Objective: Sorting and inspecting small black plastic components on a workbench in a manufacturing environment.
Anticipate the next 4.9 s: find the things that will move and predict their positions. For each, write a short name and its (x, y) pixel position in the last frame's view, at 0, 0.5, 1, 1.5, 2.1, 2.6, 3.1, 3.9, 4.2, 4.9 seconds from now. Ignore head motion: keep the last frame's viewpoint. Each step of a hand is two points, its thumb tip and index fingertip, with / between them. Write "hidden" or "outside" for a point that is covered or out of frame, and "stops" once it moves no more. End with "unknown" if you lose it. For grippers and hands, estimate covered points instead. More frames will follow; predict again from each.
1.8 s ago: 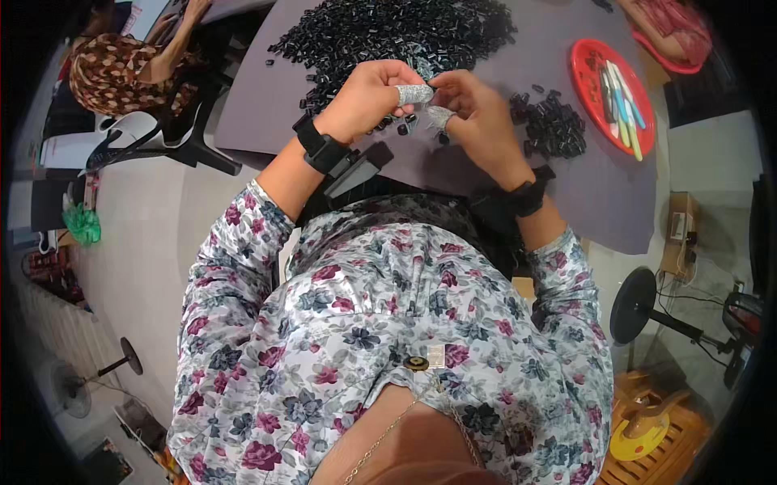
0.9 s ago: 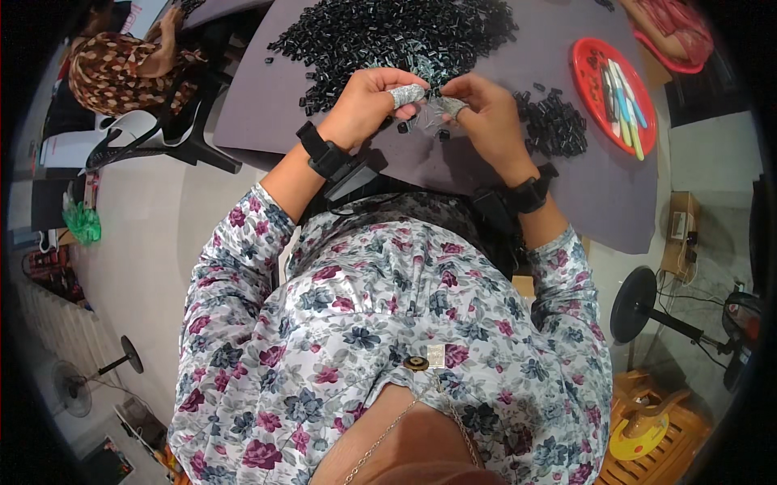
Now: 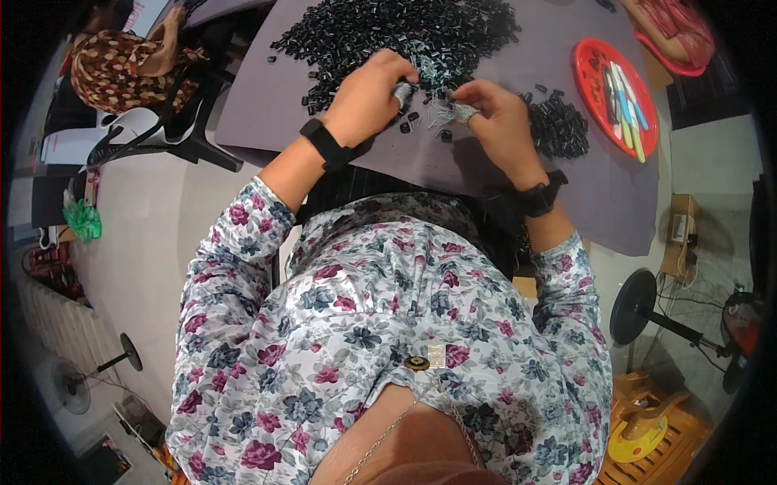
left hand: (390, 88)/(411, 75) (401, 99)/(418, 89) (409, 113)/(426, 109) (424, 118)/(433, 108) (413, 125)/(430, 119) (416, 114)/(431, 110) (418, 97)/(426, 100) (420, 95)/(424, 100) (422, 96)/(425, 100) (414, 97)/(421, 99)
right hand: (463, 111)/(455, 95) (461, 115)/(455, 98) (454, 111)/(444, 93) (457, 115)/(443, 91) (452, 123)/(439, 95) (456, 119)/(443, 88) (448, 111)/(437, 83) (446, 112)/(435, 81) (446, 111)/(436, 80) (445, 104)/(427, 78)

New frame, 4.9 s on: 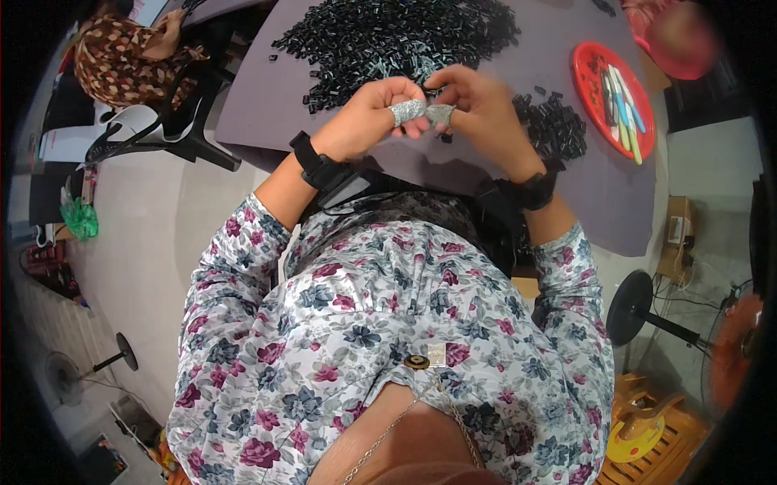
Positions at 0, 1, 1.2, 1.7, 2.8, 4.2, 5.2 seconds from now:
small black plastic component: (429, 103) (425, 113) (424, 112) (426, 120) (424, 127) (452, 111) hidden
left hand: (416, 104)/(423, 107) (411, 111)/(417, 111) (412, 111)/(418, 110) (414, 118)/(420, 122) (409, 131)/(418, 133) (411, 120)/(417, 123) (388, 108)/(404, 98)
right hand: (446, 113)/(430, 86) (442, 120)/(433, 112) (437, 117)/(427, 109) (436, 132)/(421, 115) (435, 135)/(434, 124) (448, 122)/(461, 114) (443, 122)/(428, 109)

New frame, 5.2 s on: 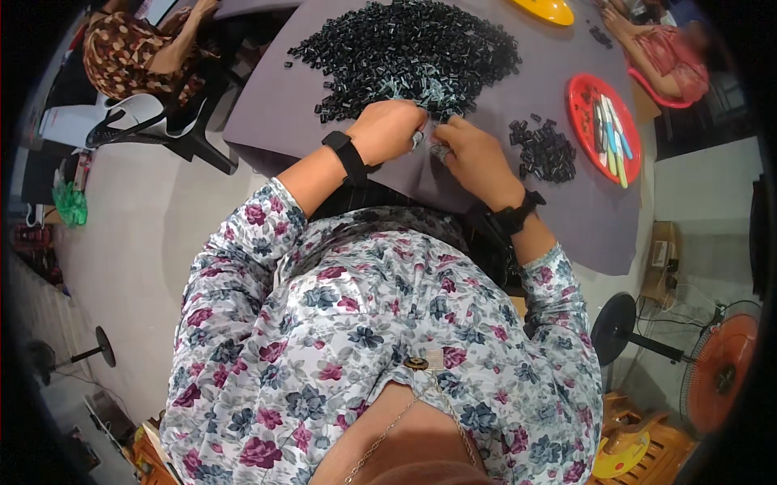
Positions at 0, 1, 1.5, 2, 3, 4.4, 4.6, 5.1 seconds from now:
left hand: (401, 134)/(416, 126) (400, 127)/(419, 115) (390, 121)/(405, 115) (398, 120)/(417, 113) (406, 120)/(423, 115) (425, 129)/(436, 128) (424, 134)/(438, 131) (430, 136)/(441, 133)
right hand: (451, 150)/(438, 137) (457, 149)/(458, 139) (474, 171)/(467, 158) (475, 174)/(468, 163) (472, 175)/(467, 166) (456, 146)/(453, 138) stops

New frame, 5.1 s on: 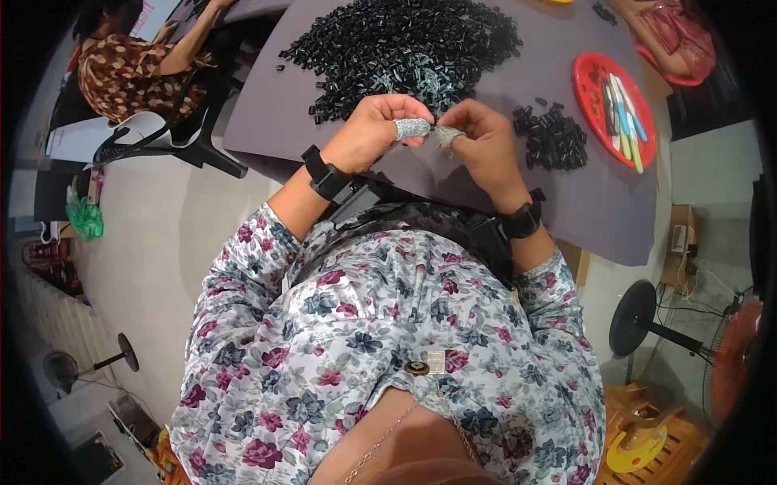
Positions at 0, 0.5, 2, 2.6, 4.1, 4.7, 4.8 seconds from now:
small black plastic component: (433, 126) (414, 108) (426, 142) hidden hidden hidden hidden
left hand: (419, 125)/(430, 120) (396, 105)/(404, 101) (415, 141)/(428, 120) (413, 157)/(431, 135) (439, 185)/(459, 163) (399, 118)/(422, 106) (389, 114)/(411, 102)
right hand: (444, 134)/(440, 125) (439, 124)/(428, 109) (428, 155)/(420, 141) (420, 165)/(427, 149) (444, 199)/(451, 189) (513, 144)/(502, 128) (476, 145)/(465, 135)

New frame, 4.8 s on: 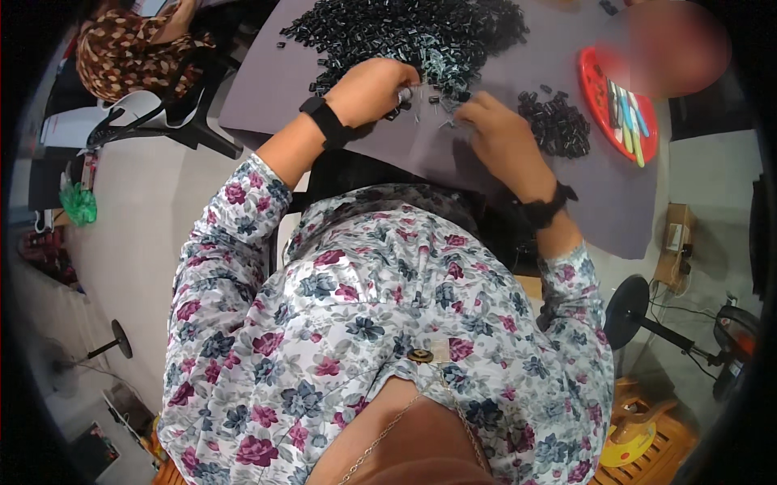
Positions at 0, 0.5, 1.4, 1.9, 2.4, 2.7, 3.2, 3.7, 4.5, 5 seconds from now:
small black plastic component: hidden hidden hidden hidden hidden hidden (428, 117) (439, 103) (429, 100) (414, 92)
left hand: (393, 90)/(415, 79) (385, 110)/(407, 102) (376, 97)/(397, 80) (388, 113)/(413, 98) (375, 119)/(398, 105) (392, 114)/(409, 105) (413, 123)/(421, 117) (421, 104)/(432, 102) (417, 100)/(427, 98) (403, 91)/(412, 89)
right hand: (481, 124)/(470, 114) (470, 132)/(469, 119) (472, 148)/(467, 134) (473, 149)/(466, 134) (473, 150)/(468, 136) (474, 150)/(467, 135) (459, 141)/(453, 127) (457, 118)/(450, 106) (440, 109)/(432, 98) (430, 105)/(420, 90)

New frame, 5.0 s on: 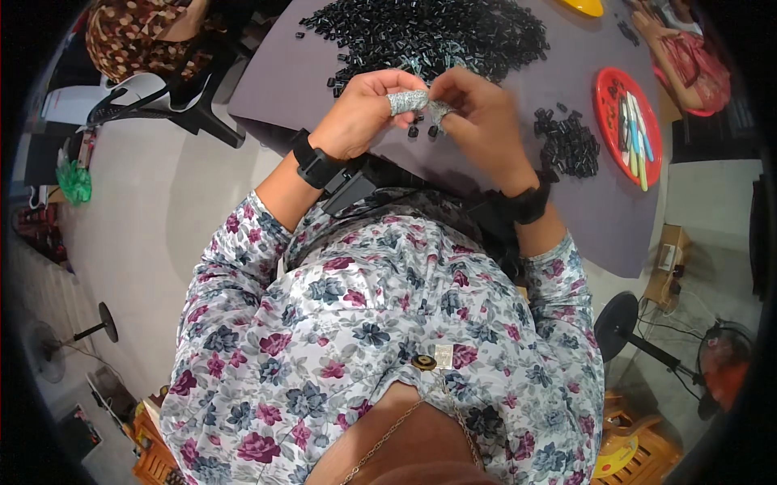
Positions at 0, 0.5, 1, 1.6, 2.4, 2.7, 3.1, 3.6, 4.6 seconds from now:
small black plastic component: (429, 96) (406, 97) (404, 93) (431, 112) (437, 131) (442, 152) (448, 143) hidden hidden
left hand: (417, 94)/(426, 92) (388, 93)/(400, 91) (389, 91)/(398, 90) (415, 109)/(424, 106) (418, 131)/(439, 110) (428, 148)/(451, 126) (428, 144)/(452, 121) (438, 157)/(459, 139) (468, 107)/(477, 101)
right hand: (444, 112)/(435, 95) (434, 130)/(425, 119) (435, 120)/(433, 111) (448, 124)/(433, 108) (447, 148)/(439, 124) (442, 166)/(443, 142) (442, 156)/(451, 136) (445, 172)/(456, 158) (521, 150)/(523, 131)

